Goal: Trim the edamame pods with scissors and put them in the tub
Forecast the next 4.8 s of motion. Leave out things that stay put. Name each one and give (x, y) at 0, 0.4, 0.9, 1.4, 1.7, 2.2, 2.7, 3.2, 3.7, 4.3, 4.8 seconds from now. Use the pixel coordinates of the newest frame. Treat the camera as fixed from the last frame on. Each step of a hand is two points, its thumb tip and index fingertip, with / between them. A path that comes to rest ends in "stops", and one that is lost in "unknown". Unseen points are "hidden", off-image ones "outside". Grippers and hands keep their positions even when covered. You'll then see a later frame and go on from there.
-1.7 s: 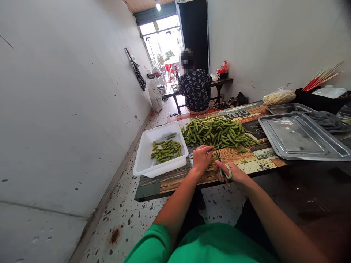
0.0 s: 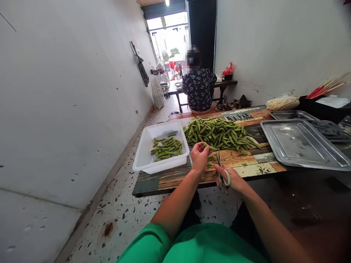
green-handled scissors: (222, 172) (221, 168) (227, 170) (230, 171) (229, 171) (226, 174) (229, 173) (227, 174) (226, 172) (228, 173) (230, 173)
edamame pod: hidden hidden hidden hidden hidden (218, 158) (220, 159) (213, 152) (217, 156) hidden hidden
left hand: (209, 145)/(205, 144) (215, 150)/(210, 150) (187, 136)/(184, 123) (212, 135)/(211, 132) (213, 138)/(214, 134) (218, 159)/(217, 164) (219, 160)/(218, 164) (213, 150)/(211, 150) (216, 158)/(214, 156) (192, 137)/(189, 130) (214, 139)/(211, 136)
right hand: (214, 164)/(213, 175) (214, 161)/(214, 172) (223, 159)/(218, 171) (226, 161)/(221, 172) (224, 161)/(220, 172) (217, 168)/(220, 178) (219, 170)/(224, 179) (220, 166)/(216, 175) (220, 163)/(217, 175) (223, 161)/(219, 172) (224, 162)/(219, 172)

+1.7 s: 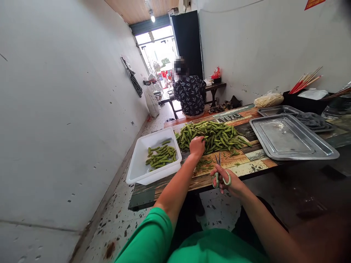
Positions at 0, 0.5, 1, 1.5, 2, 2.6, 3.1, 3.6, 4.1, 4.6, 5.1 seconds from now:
edamame pod: hidden (209, 161) (211, 162) (204, 156) (209, 159) hidden hidden hidden hidden hidden hidden
edamame pod: hidden hidden hidden hidden hidden hidden hidden (210, 150) (208, 160) (201, 153) (203, 157)
left hand: (205, 141)/(206, 138) (209, 162)/(210, 167) (210, 163)/(210, 167) (203, 154)/(202, 154) (207, 162)/(206, 159) (182, 144)/(179, 137) (206, 142)/(203, 139) (206, 152)/(207, 150) (206, 162)/(207, 161) (207, 155)/(201, 157) (210, 157)/(204, 160)
right hand: (214, 163)/(212, 175) (209, 171)/(213, 181) (212, 173)/(218, 181) (211, 169)/(210, 179) (210, 166)/(210, 178) (213, 164)/(211, 175) (214, 165)/(212, 175) (210, 165)/(210, 175) (207, 166)/(211, 178) stops

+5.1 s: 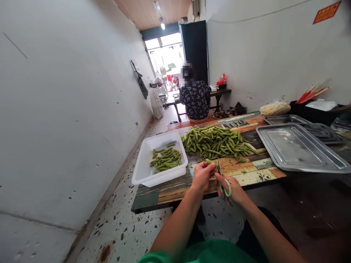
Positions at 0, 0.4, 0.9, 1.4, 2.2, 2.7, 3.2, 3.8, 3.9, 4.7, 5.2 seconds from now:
green-handled scissors: (223, 182) (225, 181) (228, 178) (228, 177) (230, 170) (231, 171) (230, 170) (232, 172) (232, 171) stops
edamame pod: (210, 162) (193, 150) hidden hidden hidden hidden hidden hidden hidden hidden hidden
edamame pod: hidden hidden hidden hidden (221, 150) (223, 153) (225, 156) (226, 158) (226, 158) (219, 151) hidden
left hand: (217, 162)/(211, 166) (194, 151)/(193, 149) (215, 152)/(217, 151) (213, 150)/(215, 149) (221, 150)/(223, 156) (221, 151)/(222, 159) (225, 155)/(225, 162) (225, 156)/(225, 163) (224, 156)/(226, 163) (224, 150)/(220, 154) (214, 148)/(215, 149)
right hand: (214, 173)/(216, 186) (217, 172)/(217, 183) (225, 167)/(220, 177) (225, 167)/(220, 178) (224, 164)/(223, 173) (224, 162)/(222, 172) (223, 162)/(222, 173) (223, 162)/(224, 173) stops

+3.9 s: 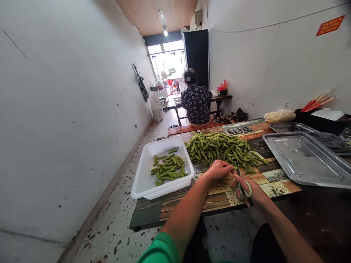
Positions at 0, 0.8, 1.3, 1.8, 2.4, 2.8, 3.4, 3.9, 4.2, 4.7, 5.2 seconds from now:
edamame pod: (234, 169) (226, 161) hidden hidden hidden hidden hidden hidden hidden hidden hidden
left hand: (233, 167)/(234, 174) (233, 160)/(227, 164) (221, 158)/(221, 158) (229, 160)/(235, 160) (236, 164)/(229, 169) (237, 165)/(229, 171) (230, 158)/(225, 163) (227, 157)/(225, 161) (225, 158)/(224, 160) (228, 157)/(230, 158) (237, 178)/(233, 172)

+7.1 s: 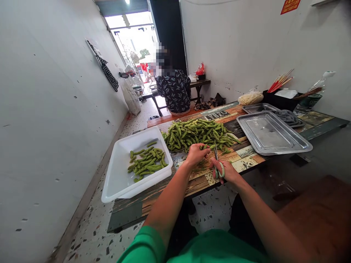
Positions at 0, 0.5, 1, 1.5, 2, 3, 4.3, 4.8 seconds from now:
left hand: (211, 150)/(210, 149) (212, 152)/(209, 152) (211, 149)/(206, 150) (213, 148)/(204, 148) (210, 150)/(204, 150) (200, 147)/(198, 150) (211, 151)/(199, 153) (209, 144)/(201, 147)

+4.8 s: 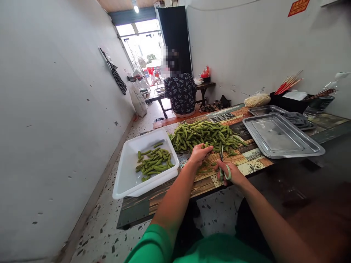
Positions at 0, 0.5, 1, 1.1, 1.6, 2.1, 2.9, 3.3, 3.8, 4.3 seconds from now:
left hand: (215, 146)/(207, 148) (222, 150)/(215, 153) (205, 145)/(205, 142) (209, 149)/(207, 147) (213, 150)/(210, 152) (216, 152)/(213, 157) (216, 147)/(210, 151) (216, 146)/(212, 149) (215, 149)/(213, 151) (207, 152)/(205, 150)

